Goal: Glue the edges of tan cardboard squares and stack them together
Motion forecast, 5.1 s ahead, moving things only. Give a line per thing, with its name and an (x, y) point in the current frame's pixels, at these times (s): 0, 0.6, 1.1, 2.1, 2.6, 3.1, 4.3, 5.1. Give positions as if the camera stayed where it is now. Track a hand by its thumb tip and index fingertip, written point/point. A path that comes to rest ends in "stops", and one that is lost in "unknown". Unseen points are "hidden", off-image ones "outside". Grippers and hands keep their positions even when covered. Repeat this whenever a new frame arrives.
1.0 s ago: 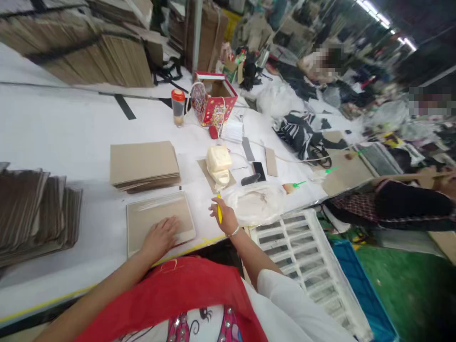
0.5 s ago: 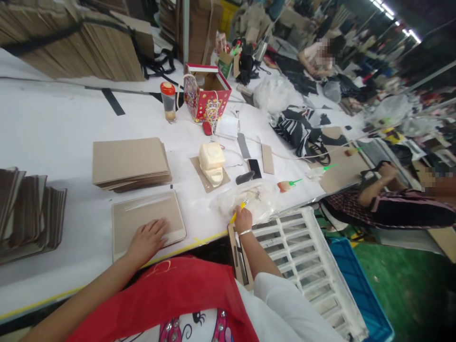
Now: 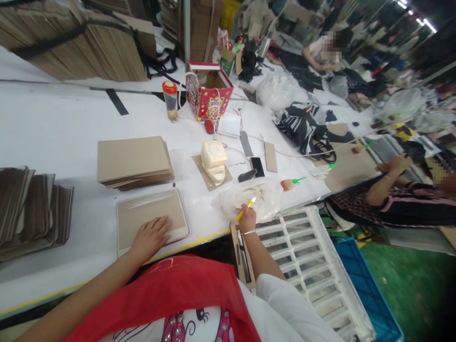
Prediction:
yellow glue brush: (244, 211) (210, 204) (169, 207) (131, 214) (88, 231) (94, 215) (115, 203) (100, 207)
bunch of white strips: hidden (194, 206) (154, 210) (120, 220) (92, 221) (78, 231) (70, 228) (78, 234)
left hand: (167, 236)/(171, 223) (174, 213)/(179, 205) (147, 205)/(145, 210) (97, 213)/(104, 209) (69, 217)/(75, 219) (59, 227)/(68, 226) (55, 216)/(60, 217) (59, 219)/(64, 209)
right hand: (243, 210)/(242, 206) (197, 211)/(203, 200) (154, 219)/(162, 205) (120, 221)/(124, 212) (79, 240)/(80, 230) (85, 224)/(87, 219) (108, 209)/(110, 205) (90, 213)/(93, 209)

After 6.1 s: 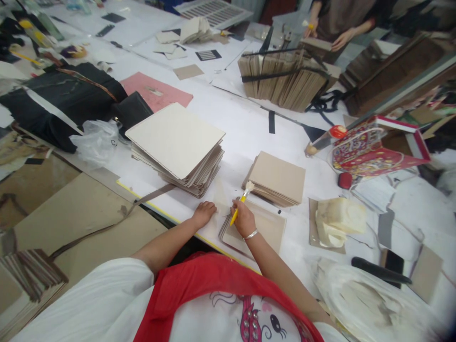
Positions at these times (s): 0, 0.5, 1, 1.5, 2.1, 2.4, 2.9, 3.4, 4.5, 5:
yellow glue brush: (240, 205) (240, 212) (253, 230) (287, 241) (291, 223) (291, 223) (291, 225) (301, 230) (294, 238) (284, 239)
white strip: (229, 205) (228, 212) (254, 238) (284, 233) (281, 213) (279, 211) (286, 214) (296, 219) (339, 278) (339, 278)
off-white rounded panel: (176, 139) (176, 139) (176, 139) (176, 139) (176, 139) (176, 139) (176, 139) (176, 139) (179, 141) (221, 190)
left hand: (213, 212)/(215, 214) (215, 205)/(217, 206) (233, 213)/(231, 213) (248, 214)/(242, 202) (244, 203)/(242, 199) (243, 203)/(240, 197) (246, 204)/(242, 198) (254, 212)/(255, 201) (178, 183)/(184, 173) unknown
right hand: (233, 209)/(233, 202) (228, 217)/(232, 207) (244, 230)/(245, 228) (277, 241)/(281, 238) (284, 221)/(289, 219) (283, 222)/(288, 220) (285, 223)/(289, 221) (289, 226)/(294, 222) (281, 235)/(288, 225) (271, 235)/(277, 225)

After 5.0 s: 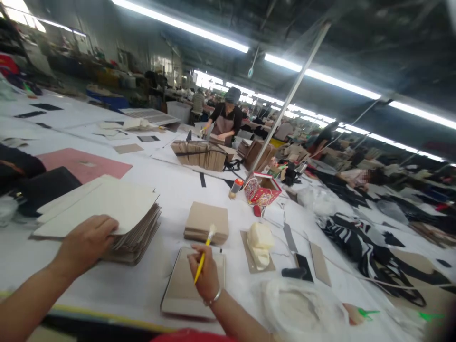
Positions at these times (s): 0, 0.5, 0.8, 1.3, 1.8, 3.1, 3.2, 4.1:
yellow glue brush: (203, 256) (223, 277) (230, 275) (230, 210) (212, 198) (196, 206) (196, 210) (192, 263)
off-white rounded panel: (155, 236) (196, 270) (202, 274) stops
right hand: (194, 258)/(197, 248) (217, 277)/(219, 271) (222, 279)/(227, 274) (229, 207)/(225, 210) (210, 196)/(209, 199) (193, 205)/(194, 205) (193, 213)/(192, 211) (186, 265)/(185, 268)

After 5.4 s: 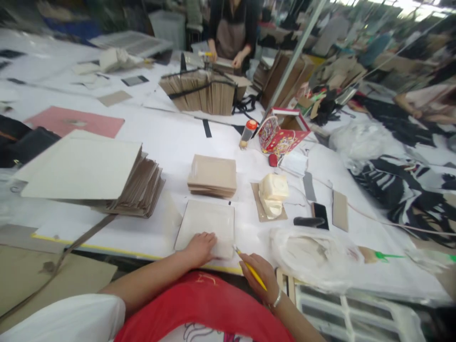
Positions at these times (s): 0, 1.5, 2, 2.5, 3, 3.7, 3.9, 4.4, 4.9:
yellow glue brush: (250, 269) (250, 227) (242, 233) (238, 229) stops
tan cardboard square: (213, 172) (210, 213) (207, 222) stops
left hand: (213, 249)/(217, 234) (194, 218)/(194, 211) (180, 229)/(180, 233) stops
right hand: (244, 263)/(239, 254) (240, 227)/(246, 224) (233, 232)/(238, 230) (231, 229)/(235, 227) stops

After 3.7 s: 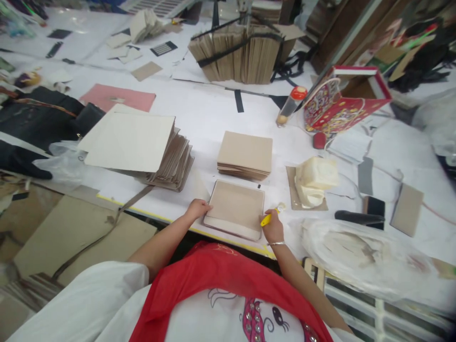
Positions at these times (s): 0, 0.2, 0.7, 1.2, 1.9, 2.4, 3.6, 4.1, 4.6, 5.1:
yellow glue brush: (269, 217) (270, 217) (269, 219) (268, 216) (238, 185) (276, 200) (232, 212) (269, 200) (265, 194) (265, 195)
white strip: hidden hidden hidden hidden hidden hidden (221, 203) (241, 191) stops
left hand: (214, 207)/(209, 210) (214, 208)/(208, 211) (214, 208)/(208, 212) (213, 208)/(207, 211) (235, 219)/(238, 206) (234, 219)/(238, 207) (217, 200)/(218, 197) (224, 186)/(221, 191) stops
right hand: (263, 217)/(266, 213) (262, 217)/(266, 214) (262, 218)/(266, 214) (262, 218)/(266, 214) (235, 180)/(232, 183) (272, 196)/(271, 198) (221, 216)/(229, 209) (261, 199)/(265, 197) (259, 195)/(262, 191) (259, 196)/(263, 191)

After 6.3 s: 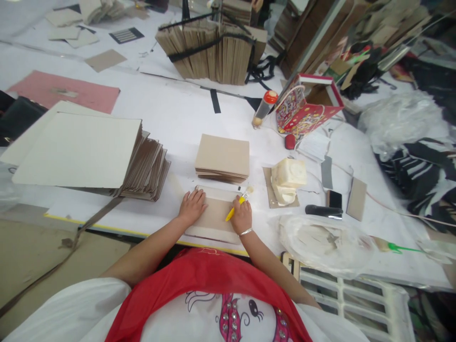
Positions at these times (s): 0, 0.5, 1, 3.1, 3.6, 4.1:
yellow glue brush: (237, 207) (229, 202) (228, 204) (303, 216) (324, 216) hidden
left hand: (205, 205)/(206, 194) (204, 198)/(204, 198) (207, 199)/(209, 195) (161, 227)/(162, 216) unknown
right hand: (234, 209)/(233, 202) (228, 205)/(225, 200) (227, 207)/(223, 203) (294, 215)/(295, 208) (344, 225)/(337, 216) unknown

